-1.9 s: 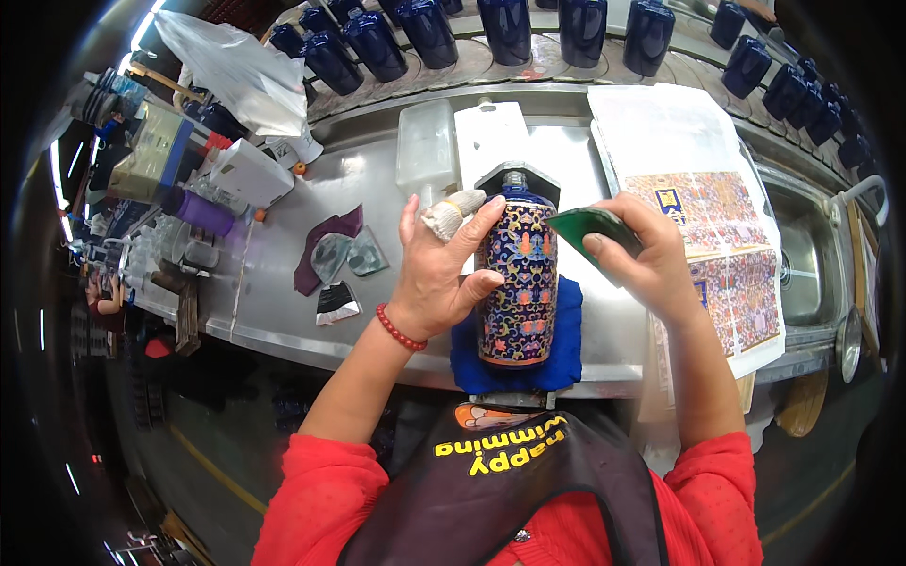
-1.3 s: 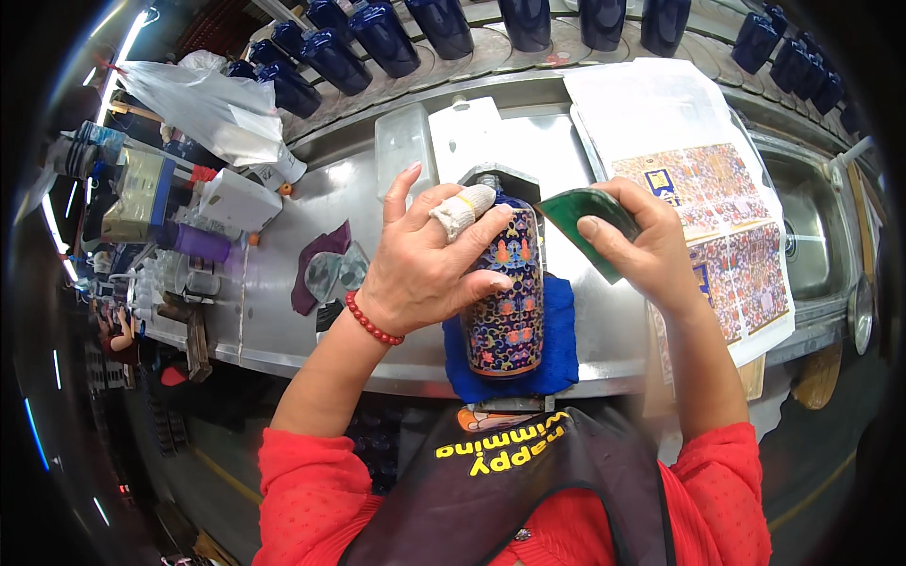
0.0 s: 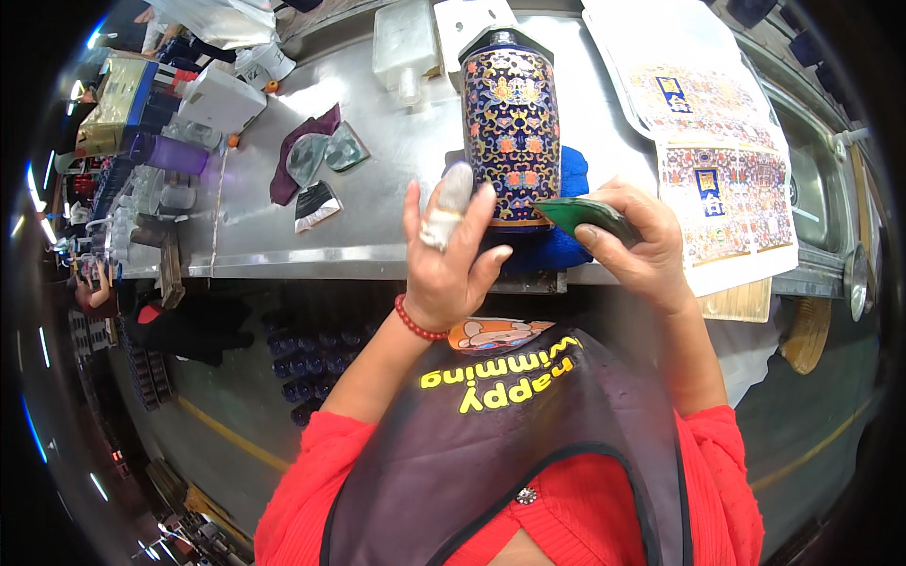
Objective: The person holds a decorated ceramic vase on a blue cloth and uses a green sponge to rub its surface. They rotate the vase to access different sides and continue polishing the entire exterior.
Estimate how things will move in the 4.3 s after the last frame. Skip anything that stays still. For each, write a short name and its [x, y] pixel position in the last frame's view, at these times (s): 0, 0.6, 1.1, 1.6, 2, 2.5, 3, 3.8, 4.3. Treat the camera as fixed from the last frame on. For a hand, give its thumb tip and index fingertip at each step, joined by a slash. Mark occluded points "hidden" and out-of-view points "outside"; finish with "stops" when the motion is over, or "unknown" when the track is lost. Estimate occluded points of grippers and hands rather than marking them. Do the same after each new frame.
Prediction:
blue ceramic vase with floral pattern: [511, 133] [510, 134] [509, 135] [509, 134] [509, 134] [512, 133] [513, 131] [505, 148] [492, 159]
flat green sponge scraper: [585, 219] [582, 219] [581, 219] [580, 219] [580, 219] [566, 195] [554, 185] [570, 265] [568, 269]
left hand: [508, 247]/[489, 188] [502, 262]/[518, 232] [504, 266]/[516, 232] [513, 273]/[530, 236] [516, 275]/[527, 236] [511, 258]/[490, 173] [510, 155]/[502, 82] [504, 37]/[527, 70] [460, 45]/[482, 64]
right hand: [583, 228]/[582, 209] [578, 227]/[582, 207] [576, 228]/[582, 207] [576, 226]/[581, 207] [575, 227]/[580, 207] [581, 210]/[569, 182] [583, 193]/[565, 162] [573, 265]/[556, 250] [580, 255]/[563, 238]

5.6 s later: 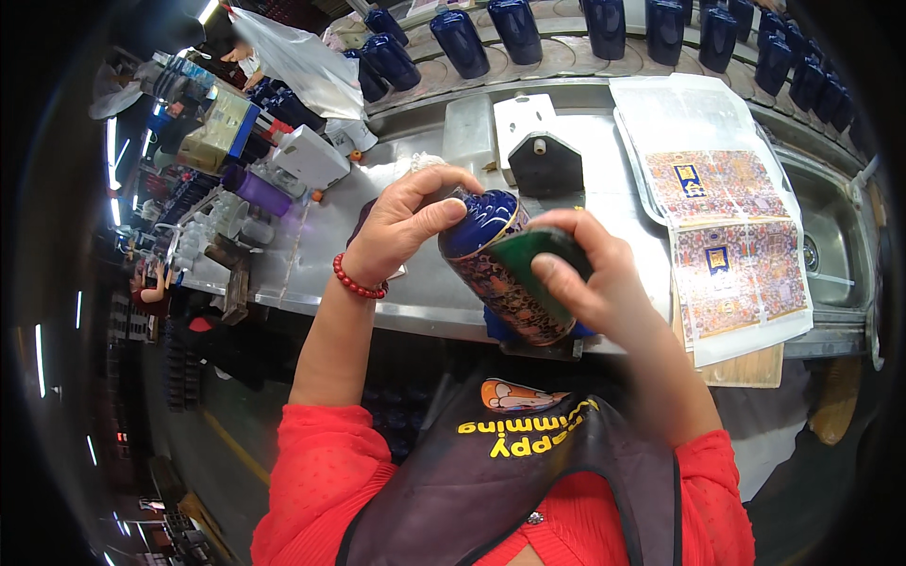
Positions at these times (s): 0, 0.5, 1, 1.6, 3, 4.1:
blue ceramic vase with floral pattern: [503, 276] [490, 257] [501, 265] [509, 253] [502, 226] [519, 245]
flat green sponge scraper: [538, 260] [520, 247] [577, 264] [606, 279] [498, 281] [539, 190]
left hand: [461, 203]/[476, 193] [443, 189]/[465, 179] [432, 191]/[454, 180] [450, 190]/[454, 186] [462, 173]/[456, 180] [475, 178]/[467, 178]
right hand: [552, 249]/[553, 213] [538, 289]/[531, 270] [573, 261]/[577, 245] [613, 267]/[608, 260] [528, 286]/[514, 271] [532, 179]/[535, 164]

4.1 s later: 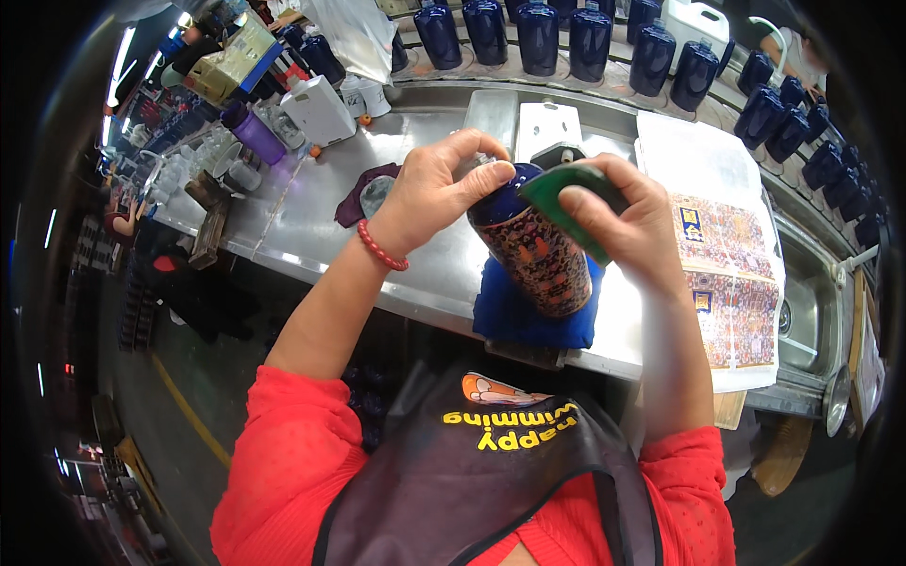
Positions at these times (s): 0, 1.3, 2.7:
blue ceramic vase with floral pattern: [535, 248] [544, 235] [543, 216]
flat green sponge scraper: [571, 200] [573, 158] [556, 295]
left hand: [510, 171]/[497, 169] [535, 145]/[512, 150] [529, 128]/[520, 132]
right hand: [569, 188]/[571, 174] [563, 187]/[556, 166] [579, 298]/[570, 288]

